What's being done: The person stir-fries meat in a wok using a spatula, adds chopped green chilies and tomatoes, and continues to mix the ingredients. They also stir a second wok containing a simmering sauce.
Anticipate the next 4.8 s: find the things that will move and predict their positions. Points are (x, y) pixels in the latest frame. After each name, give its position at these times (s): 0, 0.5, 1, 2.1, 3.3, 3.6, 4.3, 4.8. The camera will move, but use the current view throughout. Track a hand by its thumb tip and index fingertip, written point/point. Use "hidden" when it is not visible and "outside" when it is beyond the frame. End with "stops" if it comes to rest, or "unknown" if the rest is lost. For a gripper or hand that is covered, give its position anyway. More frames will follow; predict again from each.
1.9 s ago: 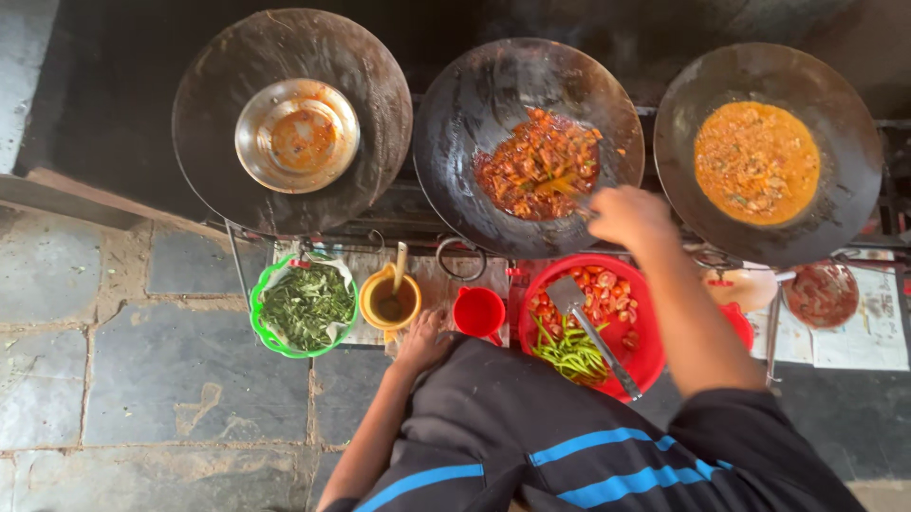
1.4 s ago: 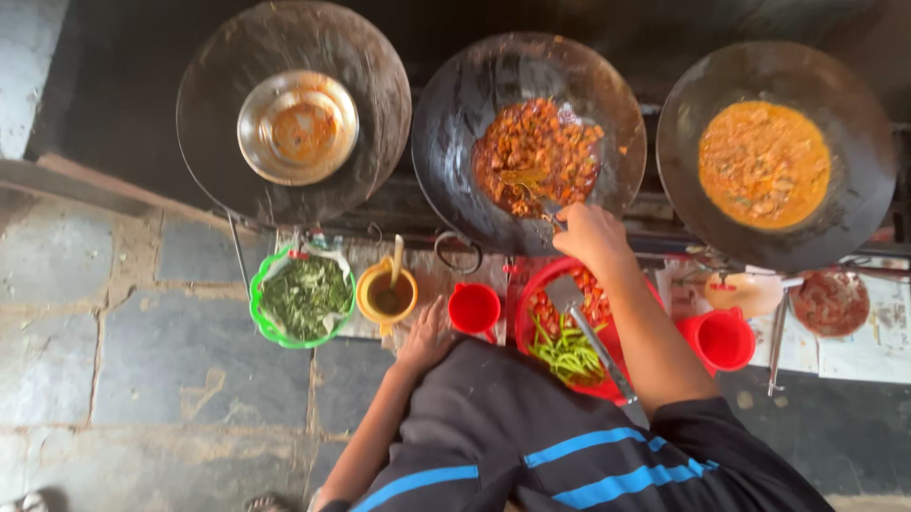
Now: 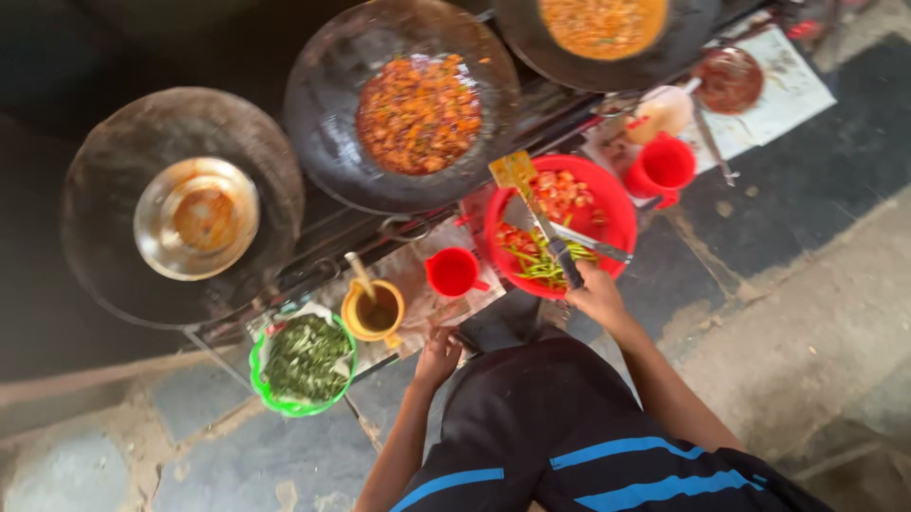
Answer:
metal spatula with black handle and sauce-stained blade: (539, 220) (694, 228) (740, 126) (815, 48) outside outside outside outside
thin metal hook rod: hidden hidden hidden hidden (656, 157) (670, 164) (698, 156) (689, 163)
left hand: (458, 344)/(455, 328) (577, 306)/(573, 287) (614, 303)/(600, 289) (663, 146)/(638, 138) (658, 158)/(649, 161) (671, 176)/(665, 178) (730, 175)/(710, 188) (707, 187)/(691, 185)
right hand: (566, 296)/(567, 282) (726, 298)/(723, 283) (793, 199)/(791, 183) (862, 119)/(857, 106) outside outside outside outside

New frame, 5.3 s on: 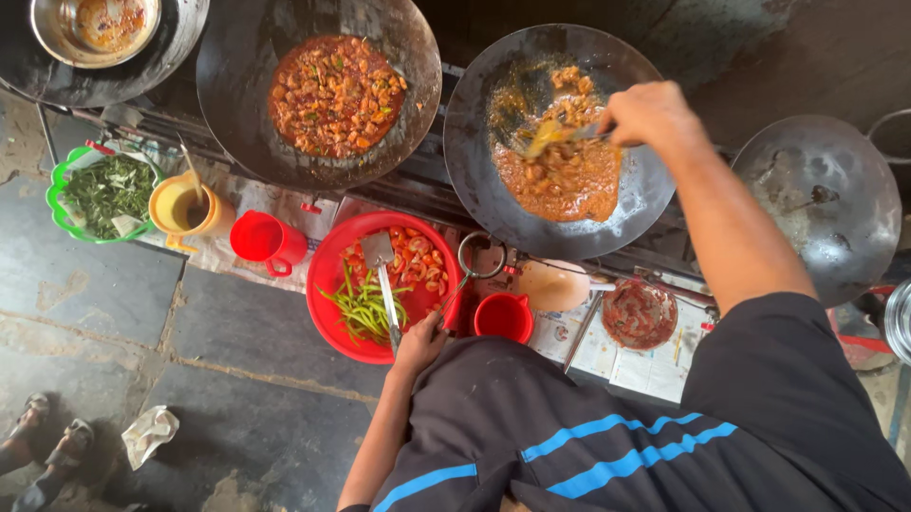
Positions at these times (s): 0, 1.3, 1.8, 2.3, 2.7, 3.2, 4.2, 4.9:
metal spatula with black handle and sauce-stained blade: (576, 134) (512, 132) (526, 67) (573, 143) (710, 158) (581, 47) (623, 210) (599, 173)
thin metal hook rod: (451, 299) (461, 304) (456, 300) (452, 298) (451, 300) (480, 304) (470, 298) (472, 295)
left hand: (449, 333)/(439, 322) (456, 349)/(450, 330) (452, 340)/(444, 325) (448, 331)/(438, 325) (450, 329)/(437, 332) (479, 329)/(469, 330) (467, 339)/(460, 318) (469, 341)/(464, 314)
right hand: (618, 141)/(603, 128) (528, 171)/(528, 170) (521, 93)/(523, 99) (598, 188)/(586, 157) (757, 202)/(739, 174) (620, 54)/(610, 36) (637, 254)/(626, 232) (615, 228)/(611, 204)

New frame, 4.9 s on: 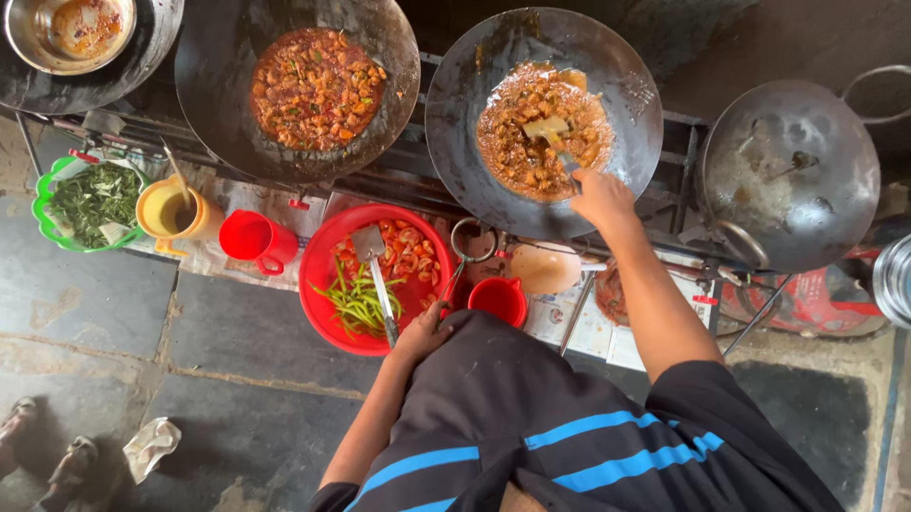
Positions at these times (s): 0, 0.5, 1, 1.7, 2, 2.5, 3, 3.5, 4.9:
metal spatula with black handle and sauce-stained blade: (561, 154) (638, 164) (583, 248) (513, 197) (475, 219) (374, 235) (278, 183) (326, 208) (212, 98)
thin metal hook rod: (451, 287) (455, 289) (453, 285) hidden hidden hidden hidden hidden (162, 250)
left hand: (451, 333)/(445, 307) (455, 333)/(447, 304) (466, 324)/(446, 290) (420, 365)/(404, 339) (365, 418)/(348, 392) (277, 421)/(268, 397) (214, 368)/(211, 349) (200, 221)/(199, 215) (160, 281)/(157, 282)
right hand: (581, 207)/(576, 183) (664, 244)/(671, 183) (591, 283)/(584, 266) (525, 265)/(523, 252) (474, 298)/(475, 287) (387, 324)/(390, 313) (304, 267)/(307, 260) (326, 291)/(333, 284) (225, 133)/(231, 111)

